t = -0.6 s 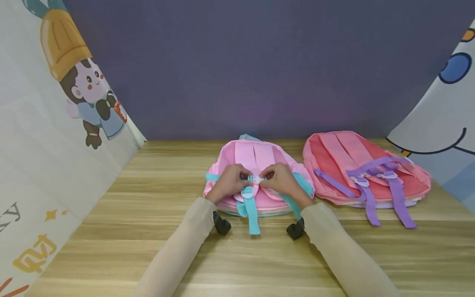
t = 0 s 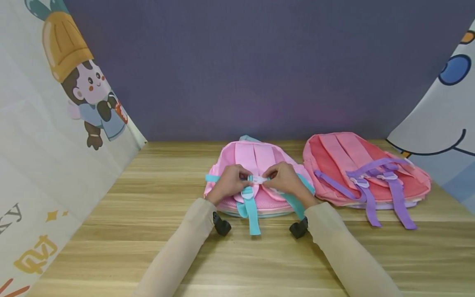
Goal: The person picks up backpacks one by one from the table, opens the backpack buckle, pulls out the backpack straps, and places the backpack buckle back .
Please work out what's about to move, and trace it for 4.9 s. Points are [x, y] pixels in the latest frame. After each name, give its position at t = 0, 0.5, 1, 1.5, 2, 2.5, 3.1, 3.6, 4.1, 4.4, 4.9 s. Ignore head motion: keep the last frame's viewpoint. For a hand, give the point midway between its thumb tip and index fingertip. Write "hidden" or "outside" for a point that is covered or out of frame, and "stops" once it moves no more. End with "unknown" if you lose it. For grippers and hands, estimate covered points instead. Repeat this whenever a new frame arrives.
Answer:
right hand: [265, 182] [265, 182] [263, 183] [257, 179] stops

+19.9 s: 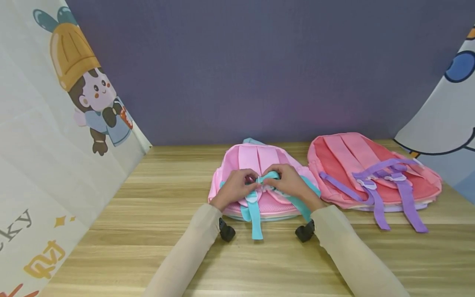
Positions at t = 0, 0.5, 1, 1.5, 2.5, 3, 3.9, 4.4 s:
teal chest strap with white buckle: [267, 177] [267, 177] [268, 177] [269, 176] [272, 180] [275, 178] [278, 180] [278, 181]
right hand: [265, 180] [263, 181] [266, 180] [269, 175] [281, 166] [293, 168] [299, 179] [296, 177]

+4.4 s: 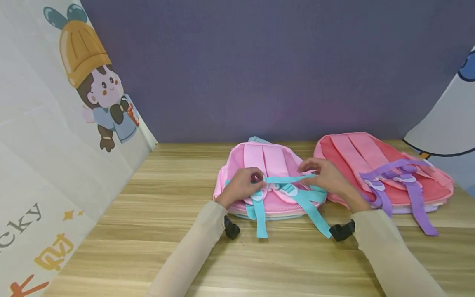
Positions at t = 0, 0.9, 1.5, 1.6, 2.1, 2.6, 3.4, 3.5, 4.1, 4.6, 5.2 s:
teal chest strap with white buckle: [284, 180] [270, 179] [271, 179] [271, 179] [271, 178] [273, 178] [275, 177] [275, 177] [276, 177] stops
right hand: [302, 176] [267, 180] [268, 181] [268, 182] [270, 181] [273, 180] [278, 179] [279, 179] [284, 178] [289, 177] [295, 176]

